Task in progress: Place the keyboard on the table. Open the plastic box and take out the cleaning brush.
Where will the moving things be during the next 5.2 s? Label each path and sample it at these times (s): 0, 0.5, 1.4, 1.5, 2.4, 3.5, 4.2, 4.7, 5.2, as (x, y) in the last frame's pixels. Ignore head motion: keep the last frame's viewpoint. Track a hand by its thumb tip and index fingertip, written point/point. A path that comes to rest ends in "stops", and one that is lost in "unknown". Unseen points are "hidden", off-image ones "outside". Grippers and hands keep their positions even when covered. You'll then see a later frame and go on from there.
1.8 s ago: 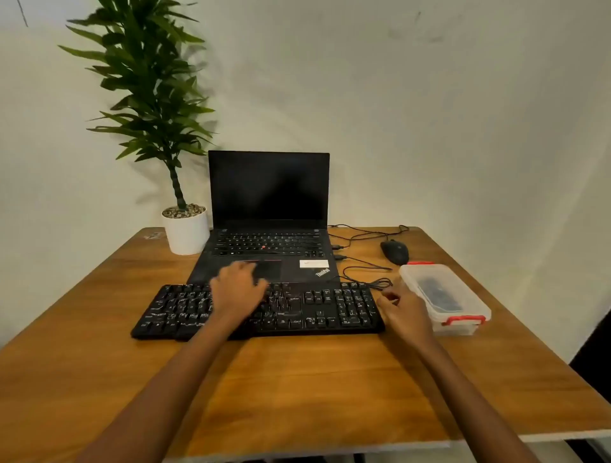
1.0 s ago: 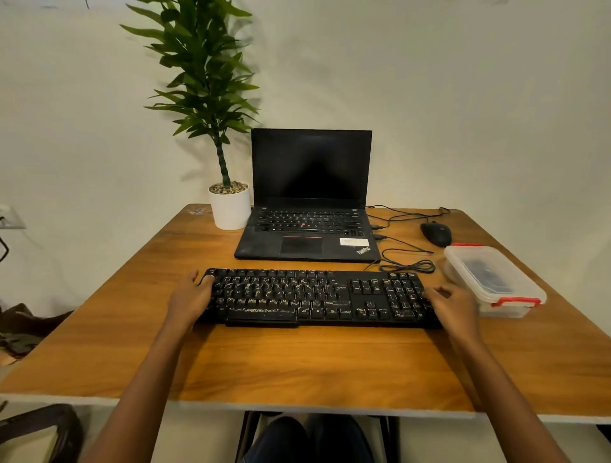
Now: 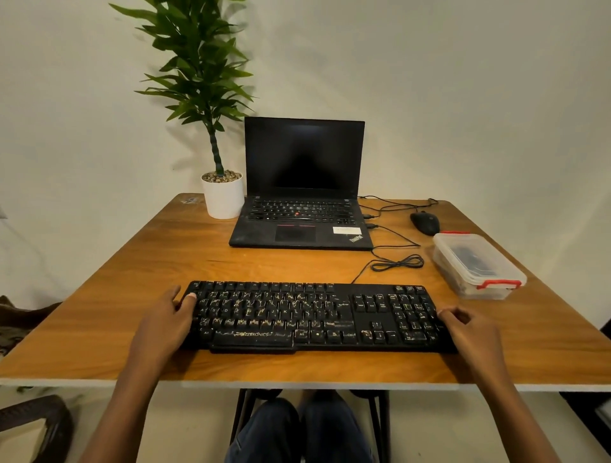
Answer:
black wired keyboard: (313, 316) (291, 316) stops
clear plastic box with red latches: (475, 273) (475, 272) (477, 275) (478, 275) (475, 269) (483, 266) stops
clear plastic box lid: (478, 258) (478, 258) (482, 261) (484, 262) (484, 232) (528, 280) (534, 287) stops
black cleaning brush: (472, 261) (472, 261) (472, 261) (472, 261) (472, 261) (472, 261) (467, 246) (368, 251) (355, 278)
left hand: (193, 292)/(181, 281) (412, 227)/(416, 234) (444, 232)/(435, 235) (440, 229)/(435, 231) (443, 241)/(454, 244) (450, 256)/(448, 245) (399, 227)/(406, 229) (344, 218)/(357, 234) (342, 269)/(344, 278)
right hand: (439, 308)/(435, 307) (512, 267)/(507, 278) (510, 288)/(518, 287) (510, 289)/(512, 289) (480, 238)/(484, 248) (555, 260)/(567, 265) (456, 251)/(473, 247) (369, 257)/(366, 231) (353, 284)/(356, 263)

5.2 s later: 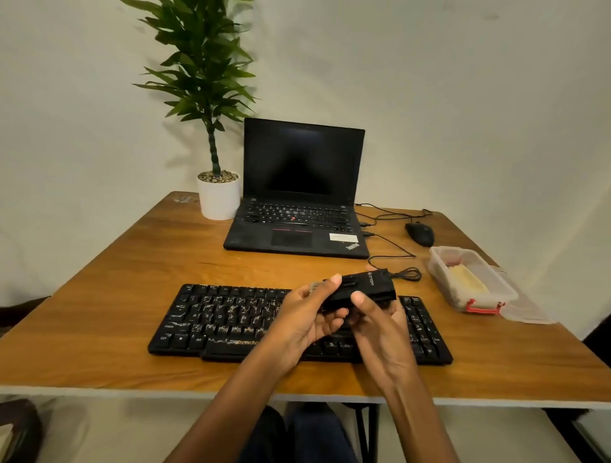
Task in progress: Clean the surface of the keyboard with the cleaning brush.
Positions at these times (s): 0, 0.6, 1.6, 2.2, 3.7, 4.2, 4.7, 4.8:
black cleaning brush: (357, 289) (456, 278) (433, 270) (439, 282) (443, 287) (452, 303) (465, 312) (463, 309)
left hand: (343, 279)/(343, 288) (385, 319)/(380, 287) stops
right hand: (358, 296)/(357, 273) (447, 274)/(456, 258) (422, 266)/(427, 258) (429, 274)/(432, 266) (433, 279)/(438, 269) (440, 291)/(444, 280) (451, 297)/(456, 288) (452, 296)/(458, 285)

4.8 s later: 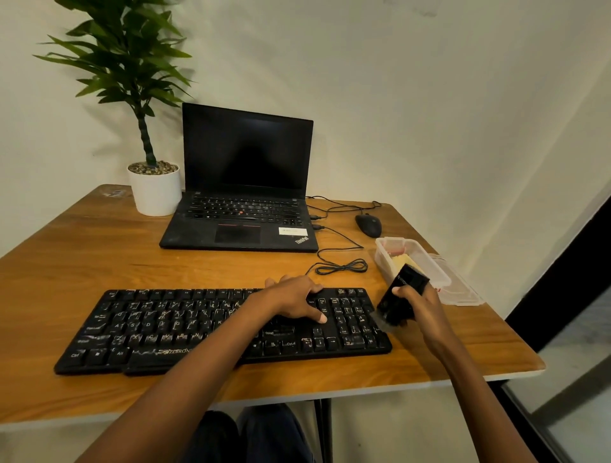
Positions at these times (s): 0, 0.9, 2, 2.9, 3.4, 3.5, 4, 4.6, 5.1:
black cleaning brush: (401, 298) (400, 304) (394, 276) (363, 268) (378, 284) (383, 276) (377, 276) (377, 287) (379, 293)
left hand: (329, 316)/(323, 281) (328, 315)/(322, 280) (328, 316)/(322, 281) (327, 316)/(323, 280) (327, 315)/(324, 279) (331, 318)/(324, 275) (332, 354)/(322, 282) stops
right hand: (391, 286)/(397, 275) (393, 294)/(395, 282) (388, 261)/(394, 250) (356, 250)/(360, 250) (373, 265)/(375, 260) (376, 264)/(382, 255) (368, 264)/(372, 256) (368, 272)/(374, 268) (370, 272)/(376, 271)

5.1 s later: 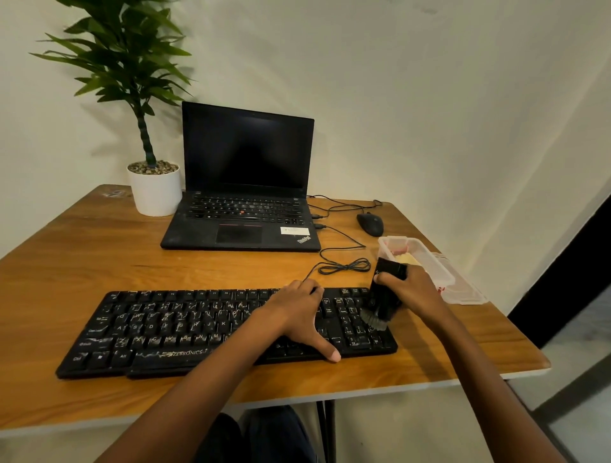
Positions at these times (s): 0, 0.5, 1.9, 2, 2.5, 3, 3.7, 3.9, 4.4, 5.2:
black cleaning brush: (384, 292) (390, 298) (402, 310) (406, 306) (416, 319) (403, 309) (397, 322) (385, 291) (380, 287) (360, 273)
right hand: (375, 271)/(381, 271) (379, 276)/(386, 277) (395, 287)/(401, 284) (401, 286)/(405, 280) (413, 301)/(422, 295) (392, 293)/(397, 292) (382, 300)/(385, 302) (375, 276)/(379, 278) (370, 275)/(374, 276) (350, 261)/(355, 258)

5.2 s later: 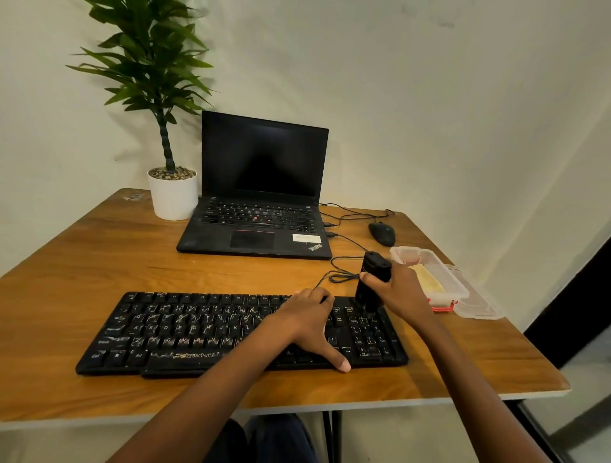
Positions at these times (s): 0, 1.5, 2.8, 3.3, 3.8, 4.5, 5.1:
black cleaning brush: (371, 283) (375, 284) (379, 285) (375, 287) (380, 290) (391, 298) (387, 313)
right hand: (361, 270)/(367, 267) (368, 265)/(372, 264) (368, 271)/(375, 262) (364, 271)/(373, 263) (369, 271)/(374, 266) (385, 277)/(390, 273) (368, 290)/(376, 291)

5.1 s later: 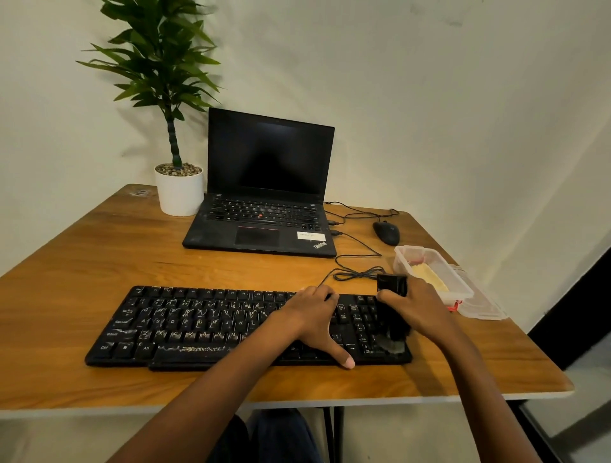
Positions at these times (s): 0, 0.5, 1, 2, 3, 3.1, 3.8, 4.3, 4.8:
black cleaning brush: (391, 311) (389, 296) (393, 296) (407, 322) (413, 309) (401, 283) (363, 285) stops
right hand: (373, 288)/(381, 289) (377, 280)/(384, 275) (382, 280)/(392, 274) (395, 304)/(398, 297) (404, 289)/(411, 283) (395, 267)/(400, 261) (354, 261)/(359, 266) (356, 258)/(359, 262) (358, 260)/(362, 266)

